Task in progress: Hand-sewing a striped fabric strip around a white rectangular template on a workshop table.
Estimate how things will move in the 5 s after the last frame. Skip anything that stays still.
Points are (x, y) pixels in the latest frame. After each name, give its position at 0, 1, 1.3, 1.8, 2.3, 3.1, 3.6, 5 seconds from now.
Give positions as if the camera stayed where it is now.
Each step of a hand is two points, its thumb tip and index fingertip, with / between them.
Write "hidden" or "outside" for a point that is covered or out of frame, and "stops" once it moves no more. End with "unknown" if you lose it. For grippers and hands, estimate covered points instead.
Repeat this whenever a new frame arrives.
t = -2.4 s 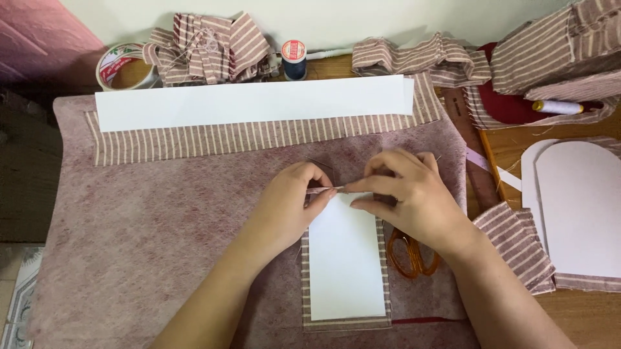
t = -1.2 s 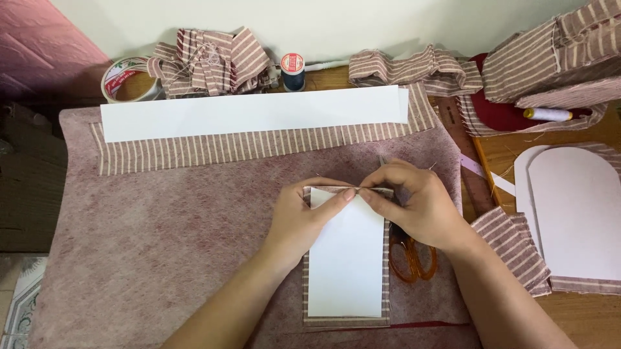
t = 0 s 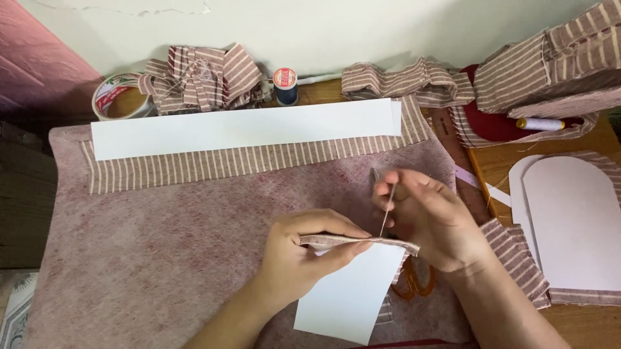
white rectangular template with striped fabric backing: (351, 289) (350, 278) (352, 273) (353, 274) (356, 283) (346, 282) (340, 275) (337, 263)
sewing needle with white thread: (392, 188) (386, 263) (387, 264) (388, 263) (378, 259) hidden hidden (364, 224)
left hand: (369, 249)/(367, 238) (361, 266)/(370, 259) (362, 267)/(369, 259) (363, 267)/(369, 257) (368, 263)/(366, 252) (362, 238)/(359, 232) (350, 222)/(349, 220) (347, 223)/(345, 213)
right hand: (409, 181)/(387, 186) (409, 261)/(400, 246) (422, 253)/(395, 246) (417, 256)/(397, 248) (400, 236)/(384, 242) (372, 241)/(374, 220) (361, 232)/(363, 216) (382, 242)/(376, 230)

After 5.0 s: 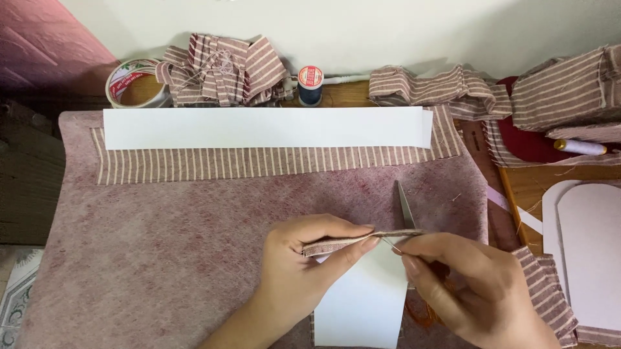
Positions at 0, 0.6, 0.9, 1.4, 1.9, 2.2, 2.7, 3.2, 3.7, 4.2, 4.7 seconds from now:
white rectangular template with striped fabric backing: (362, 289) (362, 290) (363, 291) (367, 299) (361, 310) (354, 320) (367, 317) (370, 311) (368, 321) (373, 323) (368, 311)
sewing needle with white thread: (390, 244) (392, 246) (392, 244) (384, 240) (396, 269) (403, 280) (394, 230) (394, 233) (395, 235) (441, 223) hidden
left hand: (375, 245)/(374, 233) (379, 250)/(374, 242) (379, 249)/(373, 241) (381, 262)/(378, 254) (384, 271)/(388, 265) (390, 282)/(394, 276) (394, 273)/(391, 265) (386, 262)/(382, 251) (391, 275)/(388, 262) (396, 276)/(392, 268) (383, 250)/(378, 244)
right hand: (410, 266)/(404, 253) (407, 270)/(403, 258) (408, 267)/(405, 254) (394, 260)/(390, 248) (410, 253)/(400, 260) (398, 267)/(398, 269) (405, 228)/(391, 226) (410, 223)/(419, 261) (407, 226)/(387, 226) (459, 201)/(445, 202) (403, 256)/(397, 249)

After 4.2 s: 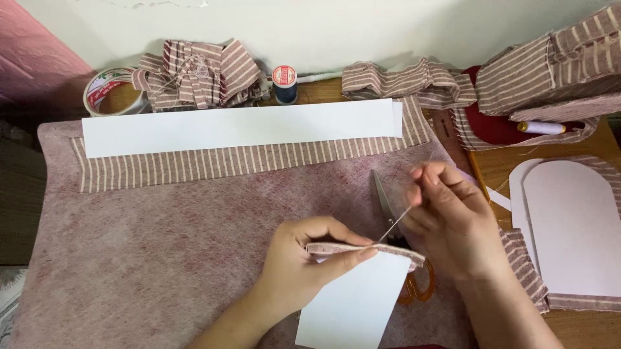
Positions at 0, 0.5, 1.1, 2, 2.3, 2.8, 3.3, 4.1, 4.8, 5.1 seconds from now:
white rectangular template with striped fabric backing: (353, 298) (349, 287) (354, 281) (363, 284) (363, 280) (374, 290) (369, 311) (359, 295) (350, 287) (349, 284)
sewing needle with white thread: (411, 202) hidden hidden (394, 260) (393, 264) (393, 268) hidden hidden hidden hidden
left hand: (372, 253)/(369, 247) (360, 231)/(357, 226) (357, 226)/(355, 224) (374, 272)/(378, 265) (367, 267)/(381, 263) (375, 278)/(379, 267) (376, 275)/(378, 265) (364, 250)/(363, 243) (352, 230)/(355, 225) (350, 226)/(351, 219)
right hand: (426, 180)/(413, 182) (377, 233)/(371, 228) (378, 228)/(372, 223) (428, 261)/(404, 254) (434, 258)/(402, 257) (411, 254)/(402, 255) (392, 253)/(386, 259) (383, 242)/(376, 218) (396, 235)/(393, 248) (417, 229)/(416, 229)

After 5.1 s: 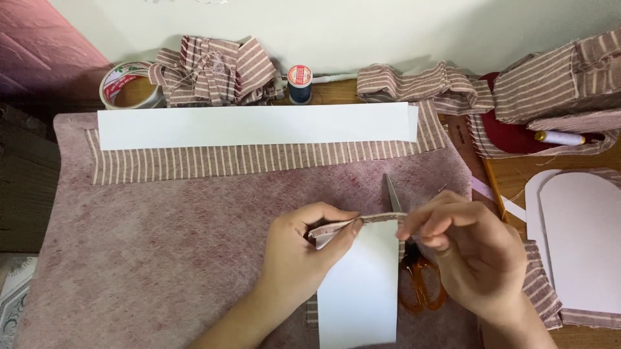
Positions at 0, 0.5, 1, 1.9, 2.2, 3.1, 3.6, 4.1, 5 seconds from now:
white rectangular template with striped fabric backing: (358, 287) (361, 276) (360, 268) (363, 270) (368, 276) (375, 296) (378, 306) (378, 304) (385, 311)
sewing needle with white thread: hidden (388, 231) (393, 246) (378, 233) (378, 236) (384, 267) (394, 272) (390, 261) (436, 202)
left hand: (361, 229)/(362, 222) (366, 236)/(367, 221) (362, 233)/(359, 216) (365, 238)/(360, 226) (367, 249)/(365, 243) (374, 261)/(369, 248) (385, 277)/(382, 266) (383, 273)/(377, 262) (387, 277)/(382, 266)
right hand: (430, 235)/(429, 235) (400, 246)/(396, 229) (404, 240)/(399, 236) (394, 249)/(392, 239) (387, 248)/(387, 243) (431, 224)/(420, 229) (393, 250)/(392, 252) (395, 253)/(386, 252) (433, 199)/(431, 203)

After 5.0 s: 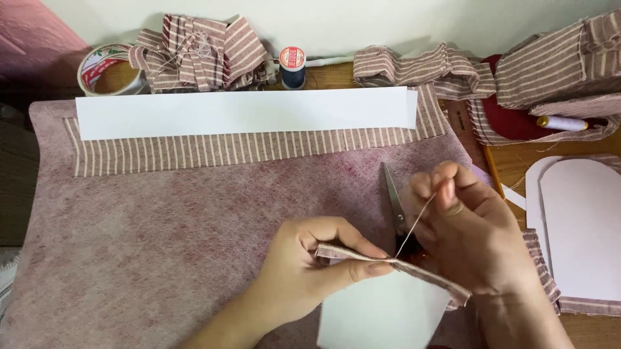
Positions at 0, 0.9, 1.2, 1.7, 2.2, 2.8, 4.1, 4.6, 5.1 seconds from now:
white rectangular template with striped fabric backing: (383, 305) (371, 291) (370, 285) (381, 288) (398, 283) (401, 281) (392, 306) (392, 303) (378, 293)
sewing needle with white thread: (437, 191) hidden hidden (447, 193) (421, 294) (418, 287) (398, 263) (394, 249) (382, 233)
left hand: (385, 270)/(380, 259) (371, 233)/(370, 229) (369, 227)/(365, 228) (382, 255)/(386, 248) (382, 291)/(396, 286) (383, 286)/(398, 283) (388, 271)/(393, 259) (379, 248)/(385, 237) (370, 234)/(371, 225)
right hand: (433, 188)/(431, 192) (384, 232)/(382, 238) (384, 224)/(384, 232) (455, 215)/(415, 189) (448, 297)/(424, 269) (442, 288)/(420, 270) (407, 240)/(401, 254) (389, 244)/(392, 242) (386, 247)/(384, 213)

